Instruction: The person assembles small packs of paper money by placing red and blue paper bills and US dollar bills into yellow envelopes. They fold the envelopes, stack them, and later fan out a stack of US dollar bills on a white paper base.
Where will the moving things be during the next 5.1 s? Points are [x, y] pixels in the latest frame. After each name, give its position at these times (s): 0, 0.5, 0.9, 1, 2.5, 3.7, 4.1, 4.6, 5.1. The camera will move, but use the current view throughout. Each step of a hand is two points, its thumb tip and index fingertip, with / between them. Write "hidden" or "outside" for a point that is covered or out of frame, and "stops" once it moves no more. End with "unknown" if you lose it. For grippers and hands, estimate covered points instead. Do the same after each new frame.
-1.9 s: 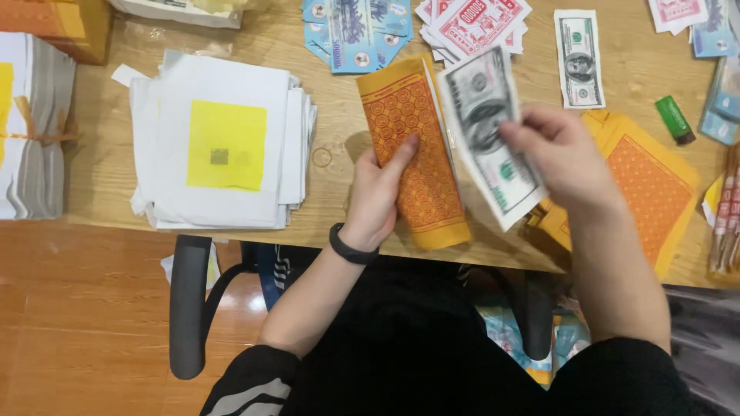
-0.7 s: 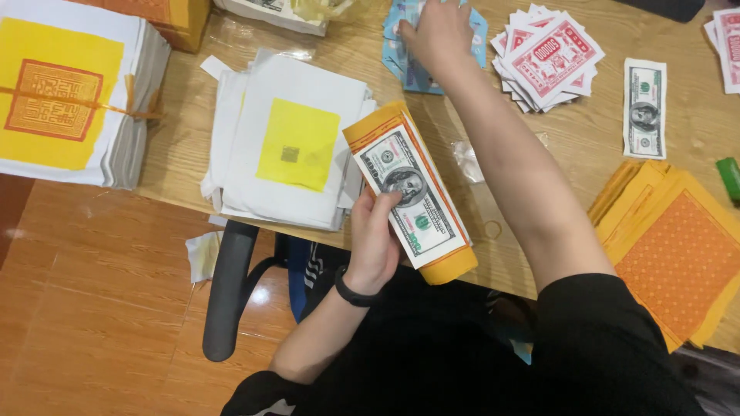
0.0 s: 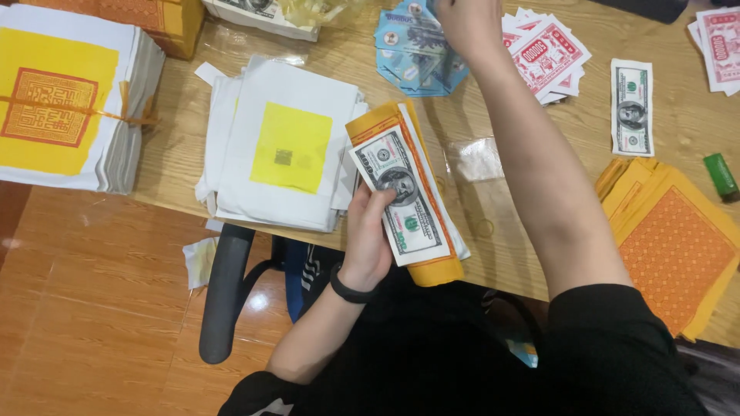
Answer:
folded orange paper packet: [407, 193] [399, 155] [410, 164] [413, 158] [429, 153] [485, 200] [490, 199] [455, 166] [474, 169]
US hundred-dollar bill: [400, 195] [377, 148] [401, 203] [394, 168] [424, 156] [480, 193] [487, 196] [450, 171] [469, 180]
blue paper bill: [430, 29] [457, 134] hidden hidden hidden hidden hidden hidden hidden
red 500000 paper bill: [543, 54] [543, 54] [543, 54] [543, 54] hidden [531, 223] [539, 223] [497, 165] [487, 193]
left hand: [395, 187]/[391, 167] [385, 147]/[392, 131] [399, 157]/[412, 115] [398, 160]/[404, 117] [421, 151]/[413, 129] [471, 190]/[476, 165] [473, 176]/[478, 167] [444, 159]/[437, 142] [458, 174]/[451, 147]
right hand: [455, 6]/outside [443, 121]/[470, 38] [424, 160]/[424, 145] [441, 157]/[434, 140] unknown

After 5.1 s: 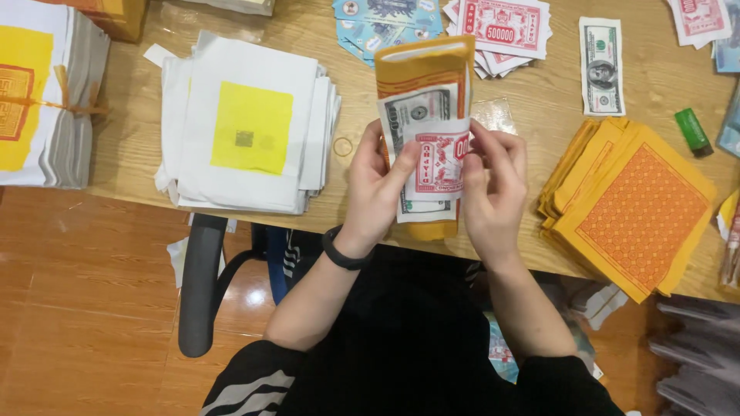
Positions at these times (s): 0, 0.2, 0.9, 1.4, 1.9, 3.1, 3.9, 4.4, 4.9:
folded orange paper packet: [427, 139] [438, 146] [355, 126] [476, 217] [481, 243] [480, 122] [535, 148] [536, 127] [561, 160]
US hundred-dollar bill: [423, 150] [429, 158] [350, 144] [457, 234] [458, 257] [449, 130] [510, 160] [515, 133] [541, 161]
red 500000 paper bill: [441, 162] [448, 172] [375, 153] [460, 241] [462, 267] hidden [506, 169] [514, 144] [541, 171]
yellow rubber band: hidden hidden [458, 194] hidden hidden hidden [501, 161] [510, 135] [521, 167]
left hand: [411, 145]/[404, 118] [423, 151]/[414, 116] [347, 138]/[355, 110] [455, 224]/[462, 197] [469, 246]/[468, 231] [506, 173]/[494, 167] [470, 138]/[464, 118] [466, 148]/[464, 99] [503, 183]/[507, 134]
right hand: [469, 155]/[469, 125] [462, 160]/[461, 136] [463, 193]/[461, 178] [459, 198]/[463, 167] [501, 239]/[477, 229] [506, 157]/[506, 159] [527, 136]/[539, 131] [549, 131]/[525, 133] [534, 170]/[520, 155]

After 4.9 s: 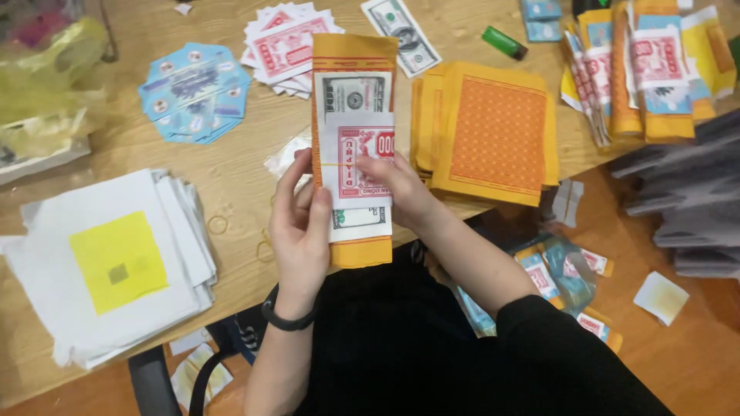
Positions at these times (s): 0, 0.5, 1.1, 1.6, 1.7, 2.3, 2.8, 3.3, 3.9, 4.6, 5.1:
folded orange paper packet: [354, 150] [715, 69] [715, 48] [715, 48] [715, 48] [715, 48] hidden hidden hidden hidden hidden
orange patterned paper sheet: [495, 133] [495, 133] [495, 133] [495, 133] [495, 133] [500, 124] [505, 123] [362, 151] [343, 198] [342, 197] [349, 191]
white paper with yellow square: [118, 262] [118, 262] [118, 262] [118, 262] [118, 262] [118, 262] [118, 262] [118, 262] [118, 262] [107, 249] [257, 200]
left hand: [325, 194]/[307, 152] [303, 218]/[294, 182] [319, 217]/[316, 189] [479, 199]/[488, 164] [481, 184]/[489, 160] [490, 188]/[485, 165] [478, 151]/[469, 109] [324, 160]/[317, 126] [223, 220]/[202, 197] [127, 273]/[128, 253] [230, 233]/[233, 204]
right hand: [359, 162]/[345, 155] outside [619, 61]/[614, 75] [564, 104]/[557, 98] [563, 107]/[560, 93] [541, 96]/[553, 82] [516, 108]/[522, 80] [415, 139]/[415, 88] [356, 182]/[352, 167] [360, 181]/[351, 166] [367, 173]/[355, 156]

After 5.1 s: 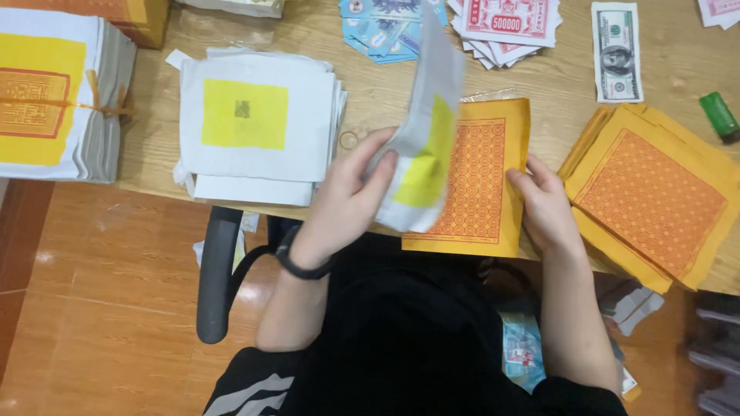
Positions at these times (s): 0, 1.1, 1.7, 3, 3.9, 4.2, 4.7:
orange patterned paper sheet: [472, 177] [477, 171] [492, 169] [477, 216] [424, 171] [420, 172] [418, 168]
white paper with yellow square: [423, 139] [473, 179] [485, 190] hidden hidden hidden hidden
US hundred-dollar bill: [616, 53] [616, 53] [616, 53] [616, 53] [612, 52] [607, 51] [565, 25]
left hand: [389, 155]/[403, 130] [437, 193]/[412, 142] [438, 139]/[439, 140] [470, 194]/[467, 182] [418, 159]/[424, 150] [414, 157]/[422, 151] [418, 147]/[429, 147]
right hand: [509, 171]/[505, 149] [508, 170]/[513, 145] [562, 165]/[540, 147] [556, 104]/[507, 89] [590, 54]/[620, 38] [591, 61]/[615, 40] [545, 54]/[539, 60]

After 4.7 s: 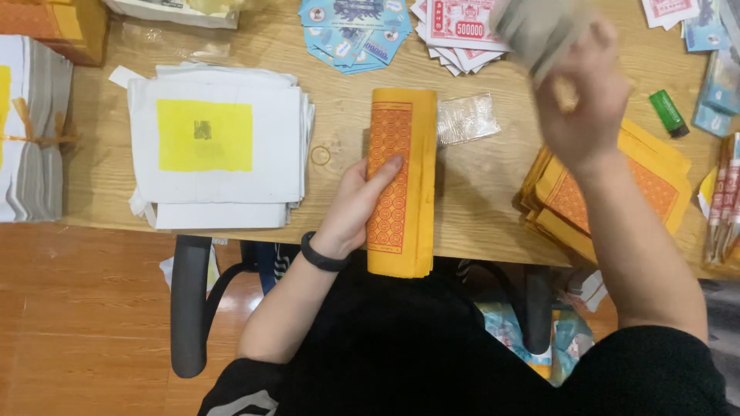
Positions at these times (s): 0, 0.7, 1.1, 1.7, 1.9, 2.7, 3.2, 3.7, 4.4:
orange patterned paper sheet: [401, 183] [414, 197] [355, 171] [359, 179] [342, 166] [353, 167] [363, 148] [355, 155] [376, 153]
white paper with yellow square: hidden hidden hidden hidden hidden [374, 165] [350, 69] hidden hidden
US hundred-dollar bill: [539, 32] [417, 207] [353, 171] [351, 176] [333, 172] [339, 184] [369, 168] [353, 164] [381, 156]
blue paper bill: [353, 12] [353, 12] [353, 12] [348, 10] outside hidden hidden hidden hidden
red 500000 paper bill: [466, 22] [466, 22] [466, 22] [466, 22] [466, 22] [466, 22] [466, 22] [468, 16] [401, 155]
left hand: [399, 160]/[409, 157] [413, 164]/[427, 169] [332, 151]/[345, 137] [336, 155]/[354, 143] [317, 153]/[331, 140] [335, 150]/[355, 132] [355, 154]/[344, 123] [344, 149]/[338, 120] [371, 147]/[353, 126]
right hand: [521, 63]/[516, 69] [427, 221]/[420, 221] [349, 49]/[342, 46] [359, 3]/outside outside [366, 174]/[369, 143] [388, 161]/[392, 122] [476, 59]/[465, 6] [420, 176]/[394, 149]

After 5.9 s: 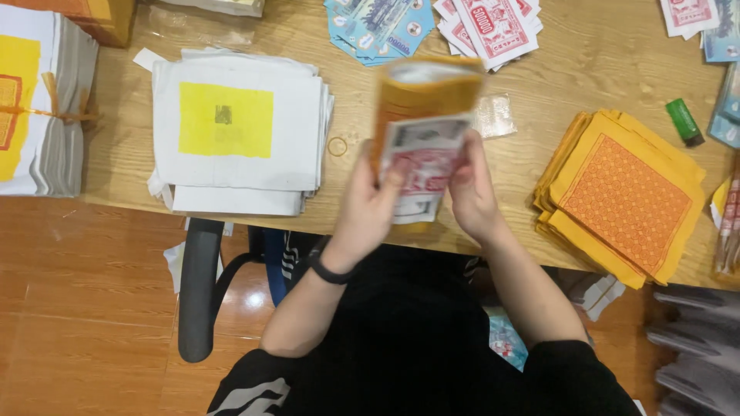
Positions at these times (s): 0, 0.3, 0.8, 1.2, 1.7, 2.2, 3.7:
orange patterned paper sheet: [422, 141] [272, 136] [367, 167] [383, 190] [419, 206] [435, 158] [486, 133]
white paper with yellow square: [428, 73] [230, 63] [359, 103] [380, 133] [434, 149] [451, 92] [559, 74]
US hundred-dollar bill: [421, 168] [294, 166] [373, 195] [387, 219] [411, 227] [434, 187] [463, 166]
red 500000 paper bill: [425, 170] [314, 175] [380, 200] [396, 224] [415, 236] [438, 192] [460, 169]
left hand: [394, 163]/[390, 139] [280, 167]/[278, 148] [359, 177]/[360, 167] [385, 194]/[386, 193] [419, 208]/[417, 201] [424, 175]/[412, 157] [411, 141]/[416, 131]
right hand: [462, 162]/[440, 127] [338, 140]/[337, 132] [368, 165]/[372, 140] [423, 188]/[406, 186] [452, 207]/[439, 212] [449, 184]/[459, 143] [486, 143]/[500, 125]

